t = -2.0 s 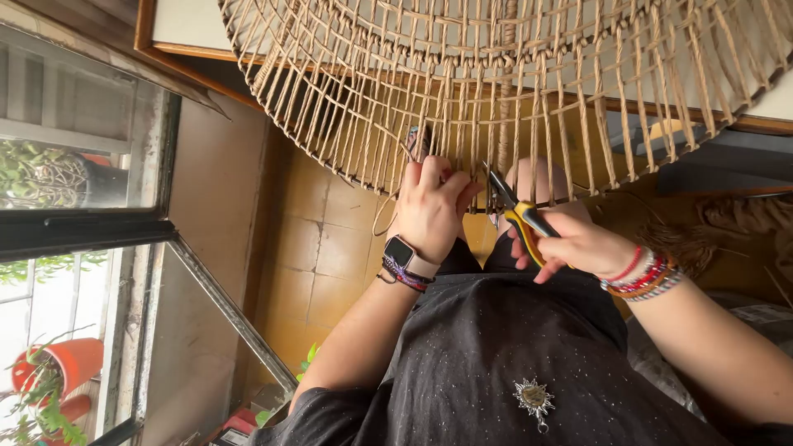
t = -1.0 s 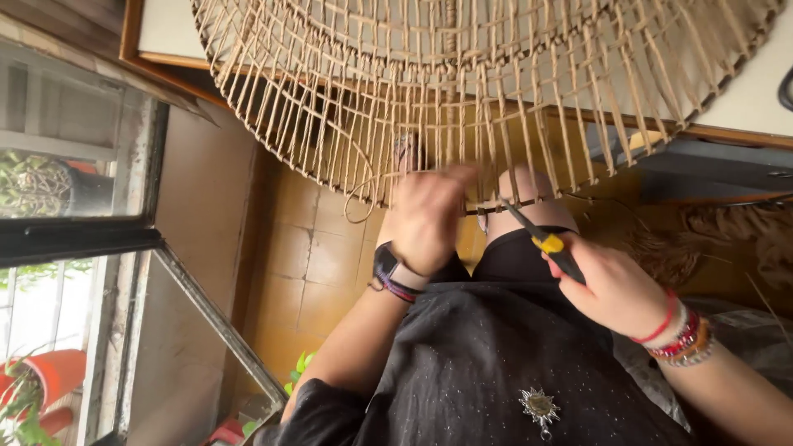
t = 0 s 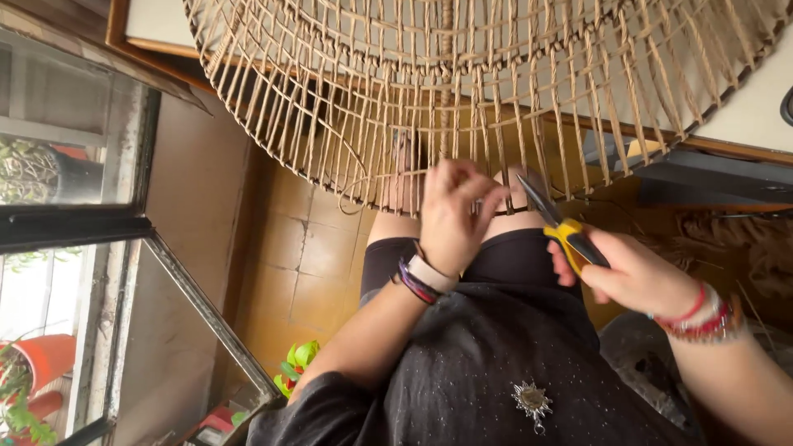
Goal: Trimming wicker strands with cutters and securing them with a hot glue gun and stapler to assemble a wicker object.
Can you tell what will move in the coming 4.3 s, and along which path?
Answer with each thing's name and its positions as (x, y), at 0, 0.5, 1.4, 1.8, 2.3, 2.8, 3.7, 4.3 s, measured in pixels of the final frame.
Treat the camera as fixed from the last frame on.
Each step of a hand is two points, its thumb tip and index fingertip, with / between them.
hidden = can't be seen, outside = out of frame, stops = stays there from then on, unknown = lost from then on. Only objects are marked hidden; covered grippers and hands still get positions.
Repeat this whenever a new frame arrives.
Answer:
yellow and black needle-nose pliers: (561, 232) (568, 203) (572, 204) (580, 195) (601, 230) (476, 231) (427, 261) (380, 212)
loose wicker strand: (409, 173) (422, 168) (459, 168) (462, 170) (477, 172) (499, 163) (506, 157) (513, 155)
left hand: (513, 195)/(495, 189) (500, 192)/(472, 174) (540, 174)/(523, 176) (538, 186)/(517, 162) (593, 239)/(596, 195) (485, 240)/(476, 214) (415, 228)/(426, 237) (352, 182)/(388, 156)
right hand: (576, 262)/(550, 256) (585, 232)/(561, 225) (600, 232)/(572, 238) (604, 225)/(581, 220) (615, 263)/(616, 224) (554, 152)/(579, 164) (566, 142)/(608, 159) (581, 134)/(629, 162)

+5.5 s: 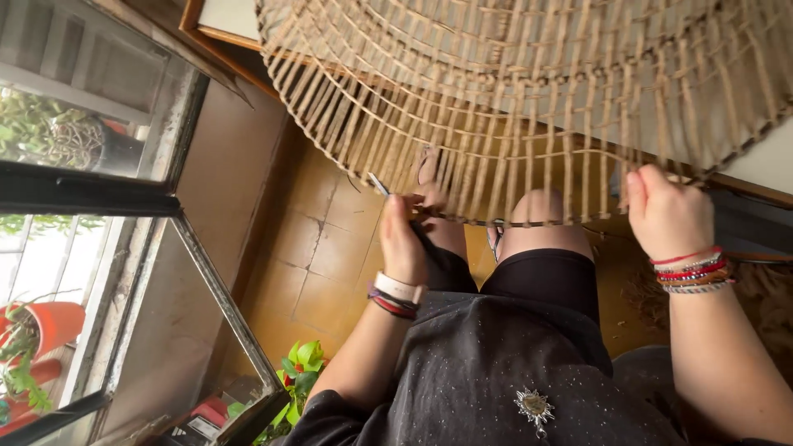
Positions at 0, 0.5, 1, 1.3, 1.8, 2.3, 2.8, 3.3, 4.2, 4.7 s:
yellow and black needle-nose pliers: (409, 213) (301, 141) (427, 189) (519, 212) (547, 229) (477, 244) (454, 222) (503, 243) (541, 254) (558, 235)
round woven wicker frame: (520, 81) (511, 75) (513, 81) (513, 81) (513, 81) (488, 104) (482, 105) (487, 103) (495, 99) (503, 95)
loose wicker strand: (564, 152) (456, 170) (510, 179) (524, 181) (432, 161) (397, 147) (392, 142) (399, 172) (408, 160) (418, 162)
left hand: (392, 198)/(423, 200) (278, 105)/(304, 120) (445, 201)/(434, 179) (527, 234)/(522, 209) (477, 217)/(476, 209) (403, 181)/(395, 188) (417, 171)/(405, 174) (435, 189)/(431, 189) (480, 205)/(470, 206) (484, 215)/(457, 174)
right hand: (634, 175)/(643, 192) (481, 223)/(479, 215) (564, 195)/(565, 191) (551, 231)/(553, 206) (516, 264)/(512, 245) (487, 279)/(461, 268) (465, 251)/(443, 247) (514, 275)/(491, 268) (549, 282)/(527, 275) (557, 260)/(553, 254)

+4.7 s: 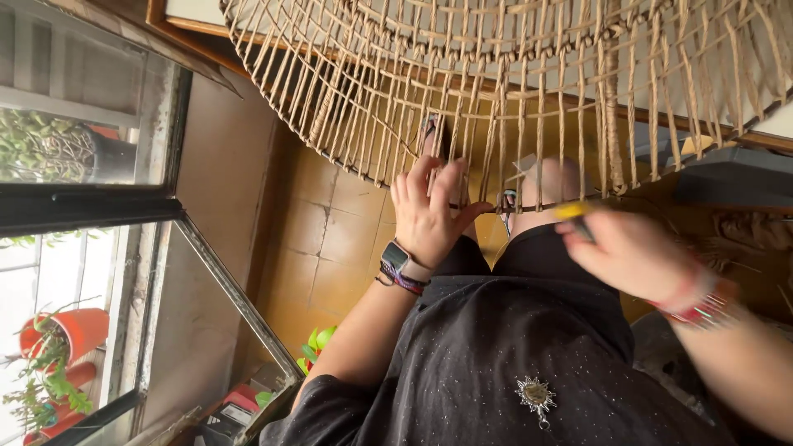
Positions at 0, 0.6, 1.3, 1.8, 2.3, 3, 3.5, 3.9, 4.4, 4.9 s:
yellow and black needle-nose pliers: (571, 213) (595, 223) (583, 221) (618, 208) (621, 209) (417, 237) (430, 211) (429, 211) (437, 198) (434, 196)
round woven wicker frame: (502, 69) (524, 60) (514, 63) (506, 59) stops
loose wicker strand: (415, 151) (463, 152) (468, 151) (544, 153) (521, 155) (522, 153) (541, 145) (533, 150) (541, 147) (518, 142)
left hand: (491, 202)/(458, 162) (535, 180)/(530, 165) (519, 178)/(513, 174) (524, 179)/(519, 154) (566, 198)/(565, 175) (415, 186)/(425, 189) (418, 181)/(421, 143) (423, 183)/(420, 143) (429, 169)/(421, 133) (426, 170)/(419, 132)
right hand: (572, 241)/(567, 233) (613, 249)/(584, 254) (594, 240)/(566, 245) (627, 243)/(608, 237) (626, 241)/(620, 222) (571, 140)/(585, 139) (603, 131)/(604, 127) (587, 133)/(595, 134) (630, 128)/(637, 129) (572, 128)/(595, 156)

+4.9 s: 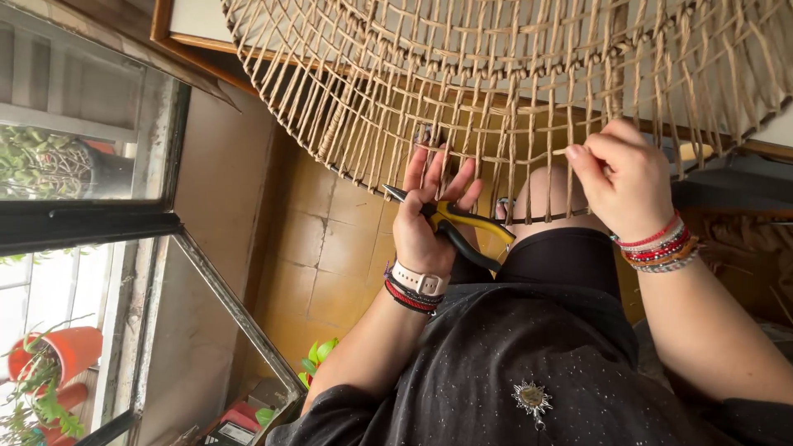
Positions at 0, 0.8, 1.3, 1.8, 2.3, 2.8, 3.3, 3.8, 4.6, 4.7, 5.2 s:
yellow and black needle-nose pliers: (439, 212) (446, 212) (447, 220) (519, 227) (490, 214) (498, 217) (521, 213) (523, 207) (409, 203) (407, 204) (402, 210)
loose wicker strand: (520, 159) (537, 158) (535, 156) (542, 149) (547, 150) (568, 150) (549, 147) (553, 147) (529, 149) stops
left hand: (431, 188)/(423, 150) (441, 186)/(424, 146) (437, 194)/(430, 163) (525, 209)/(510, 160) (475, 214)/(507, 152) (475, 219)/(508, 154) (533, 199)/(578, 145) (529, 187)/(588, 138) (402, 199)/(414, 131) (402, 202)/(416, 133) (399, 189)/(418, 144)
right hand: (572, 145)/(595, 172) (597, 138)/(593, 179) (602, 127)/(591, 166) (596, 127)/(590, 169) (595, 127)/(587, 166) (644, 125)/(632, 164) (597, 138)/(596, 146) (619, 140)/(599, 144) (592, 143)/(592, 138) (594, 137)/(594, 132) (581, 141)/(589, 143)

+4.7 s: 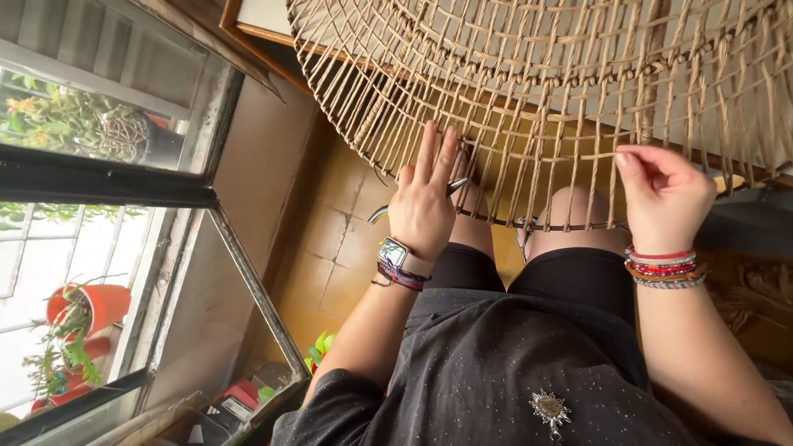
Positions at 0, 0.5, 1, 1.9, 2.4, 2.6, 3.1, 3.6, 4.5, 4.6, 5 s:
yellow and black needle-nose pliers: (434, 197) (428, 201) (434, 195) (579, 229) (730, 246) (725, 242) (591, 184) (601, 167) stops
black-handled scissors: hidden hidden hidden outside outside outside (696, 237) (661, 227) (643, 183) (642, 180) (682, 194)
loose wicker strand: (558, 157) (553, 160) (553, 156) (593, 161) hidden hidden hidden (625, 154) (619, 143) (617, 143) (596, 144)
left hand: (429, 195)/(451, 130) (428, 183)/(451, 140) (430, 188)/(457, 135) (576, 223)/(622, 193) (761, 242)/(782, 228) (736, 237)/(780, 228) (622, 167)/(627, 154) (626, 166)/(623, 157) (624, 167)/(621, 164) (623, 167)/(621, 162) (604, 171)/(613, 165)
right hand: (624, 152)/(624, 147) (610, 153)/(618, 156) (617, 153)/(625, 145) (717, 164)/(721, 156) outside outside (667, 279)/(664, 247) (618, 263)/(629, 233) (600, 215)/(639, 190) (598, 213)/(637, 188) (635, 216)/(665, 197)

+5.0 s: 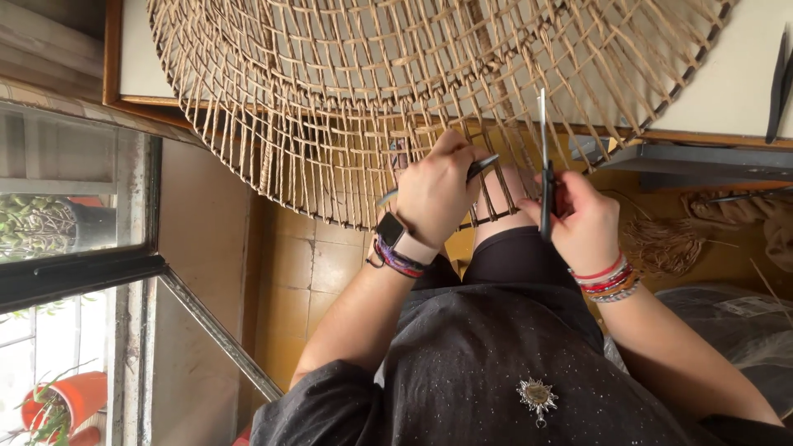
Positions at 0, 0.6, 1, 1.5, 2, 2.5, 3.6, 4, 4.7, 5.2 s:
yellow and black needle-nose pliers: (471, 171) (482, 180) (554, 193) (555, 224) (535, 219) (525, 198) (526, 199) (525, 197) (560, 182) (780, 75)
black-handled scissors: (546, 177) (682, 133) (737, 71) (730, 72) stops
loose wicker strand: (465, 146) (471, 155) (474, 160) (474, 160) (470, 157) (471, 153) (474, 155) (471, 156) (460, 154) hidden
left hand: (477, 171)/(483, 163) (505, 170)/(495, 151) (565, 203)/(581, 180) (558, 204)/(556, 184) (469, 193)/(470, 158) (468, 194)/(471, 156) (474, 197)/(480, 156) (476, 195)/(480, 155) (469, 191)/(480, 149) (582, 189)/(592, 147)
right hand: (521, 202)/(542, 178) (664, 172)/(694, 150) (729, 106)/(739, 92) (545, 264)/(537, 254) (547, 258)/(543, 232) (545, 227)/(545, 202) (540, 231)/(544, 212) (537, 230)/(543, 213) (552, 222)/(561, 204) (744, 113)/outside

